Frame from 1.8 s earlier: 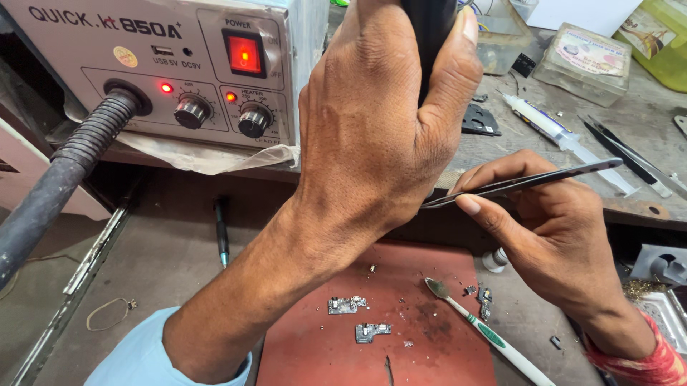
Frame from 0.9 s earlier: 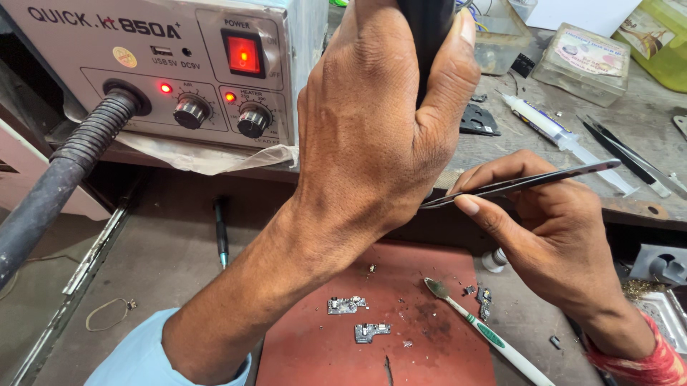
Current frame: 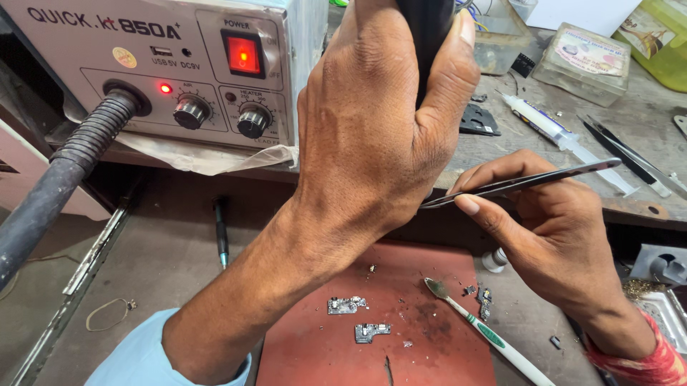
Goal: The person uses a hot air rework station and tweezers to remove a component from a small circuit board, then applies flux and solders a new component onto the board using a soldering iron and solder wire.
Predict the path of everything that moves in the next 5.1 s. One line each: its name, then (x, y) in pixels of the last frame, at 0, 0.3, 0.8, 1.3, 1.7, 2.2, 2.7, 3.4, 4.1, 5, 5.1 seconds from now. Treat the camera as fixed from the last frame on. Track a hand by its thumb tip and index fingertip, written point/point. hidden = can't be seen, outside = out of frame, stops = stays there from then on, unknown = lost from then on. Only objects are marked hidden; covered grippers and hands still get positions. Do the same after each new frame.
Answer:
left hand: (461, 38)/(423, 19) (459, 36)/(421, 19) (462, 42)/(423, 12) (459, 39)/(422, 16) (458, 39)/(419, 11) (461, 37)/(421, 14) (455, 48)/(423, 12) (454, 48)/(420, 8) (445, 50)/(417, 5) (447, 40)/(418, 17) (450, 35)/(418, 23)

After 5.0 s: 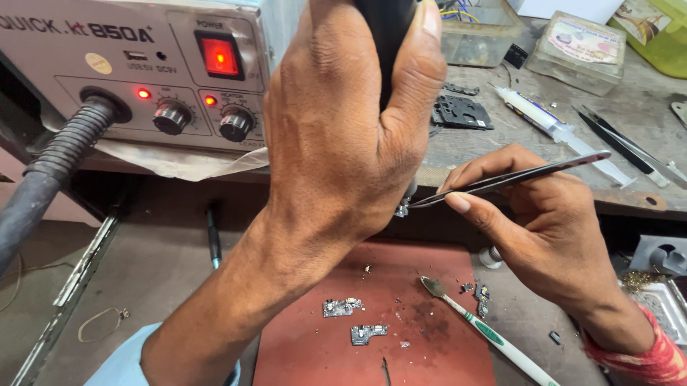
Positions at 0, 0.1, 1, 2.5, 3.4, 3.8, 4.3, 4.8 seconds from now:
black hot air gun handpiece: (389, 54) (388, 54) (366, 55) (353, 61) (352, 60) (345, 59) (316, 63) (297, 75)
left hand: (417, 37)/(389, 14) (421, 31)/(390, 20) (408, 29)/(368, 71) (391, 39)/(351, 89) (394, 34)/(350, 87) (375, 39)/(358, 39) (340, 53)/(331, 45) (321, 63)/(313, 60)

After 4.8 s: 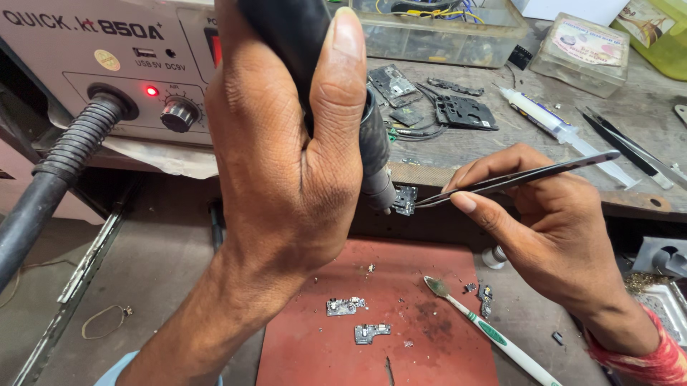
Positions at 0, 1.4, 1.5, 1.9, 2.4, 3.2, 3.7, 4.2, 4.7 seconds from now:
black hot air gun handpiece: (306, 73) (303, 72) (303, 72) (301, 74) (302, 74) (302, 74) (307, 82) (299, 85) (259, 94)
left hand: (330, 61)/(321, 58) (324, 64)/(313, 54) (324, 73)/(315, 51) (324, 69)/(312, 56) (324, 63)/(316, 60) (324, 68)/(312, 59) (340, 52)/(324, 67) (323, 71)/(316, 61) (290, 85)/(273, 65)

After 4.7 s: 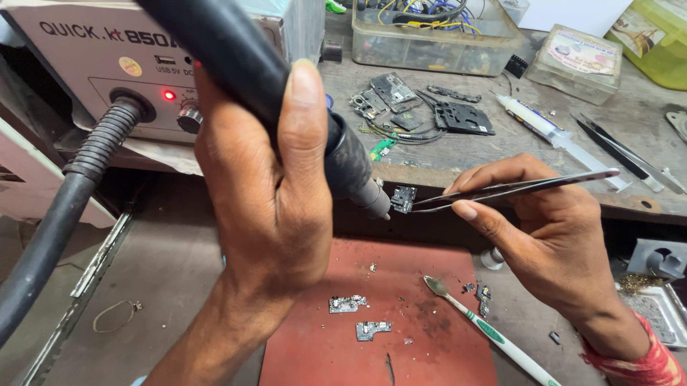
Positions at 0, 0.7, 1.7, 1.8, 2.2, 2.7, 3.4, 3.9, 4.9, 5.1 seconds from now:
black hot air gun handpiece: (274, 99) (193, 189) (195, 298) (200, 307) (191, 311) (61, 238) (35, 168) (8, 137) outside outside
long metal tweezers: (515, 189) (525, 226) (546, 288) (541, 287) (524, 289) (521, 277) (448, 153) (395, 129) outside outside
left hand: (302, 91)/(287, 72) (215, 187)/(228, 182) (213, 297)/(203, 266) (219, 305)/(199, 272) (215, 314)/(188, 281) (28, 262)/(43, 207) outside outside outside outside
right hand: (465, 210)/(468, 189) (472, 240)/(474, 214) (498, 281)/(512, 262) (497, 282)/(504, 264) (497, 282)/(496, 265) (497, 270)/(494, 243) (416, 146)/(408, 127) (324, 148)/(328, 110) (204, 47)/outside (215, 50)/outside

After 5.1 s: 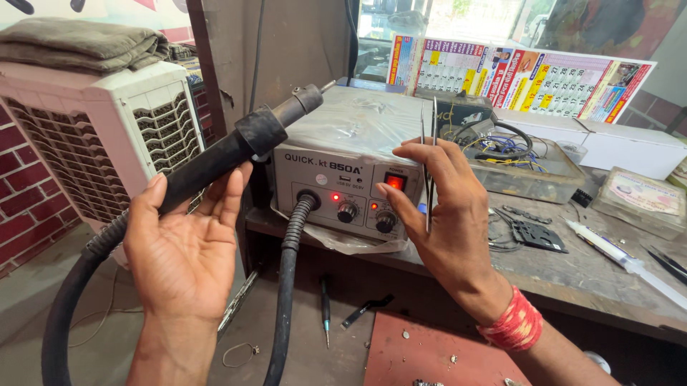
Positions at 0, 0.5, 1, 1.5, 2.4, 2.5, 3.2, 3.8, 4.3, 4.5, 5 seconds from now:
black hot air gun handpiece: (230, 151) (236, 146) (235, 147) (242, 147) (261, 135) (260, 135) (257, 135) (264, 137) (259, 143) (263, 147) (263, 147)
left hand: (153, 178)/(191, 159) (175, 173)/(202, 168) (183, 176)/(215, 167) (194, 174)/(223, 165) (233, 163)/(230, 158) (231, 167)/(227, 165) (233, 173)/(239, 174) (241, 167)/(250, 168) (227, 182)/(241, 183) (235, 198)/(265, 199) (351, 279)/(365, 266)
right hand: (383, 187)/(403, 150) (391, 185)/(402, 158) (398, 176)/(399, 161) (397, 178)/(400, 164) (393, 180)/(400, 167) (393, 181)/(400, 167) (392, 181)/(399, 167) (394, 182)/(403, 169) (400, 180)/(400, 166) (396, 195)/(399, 168) (392, 198)/(400, 169)

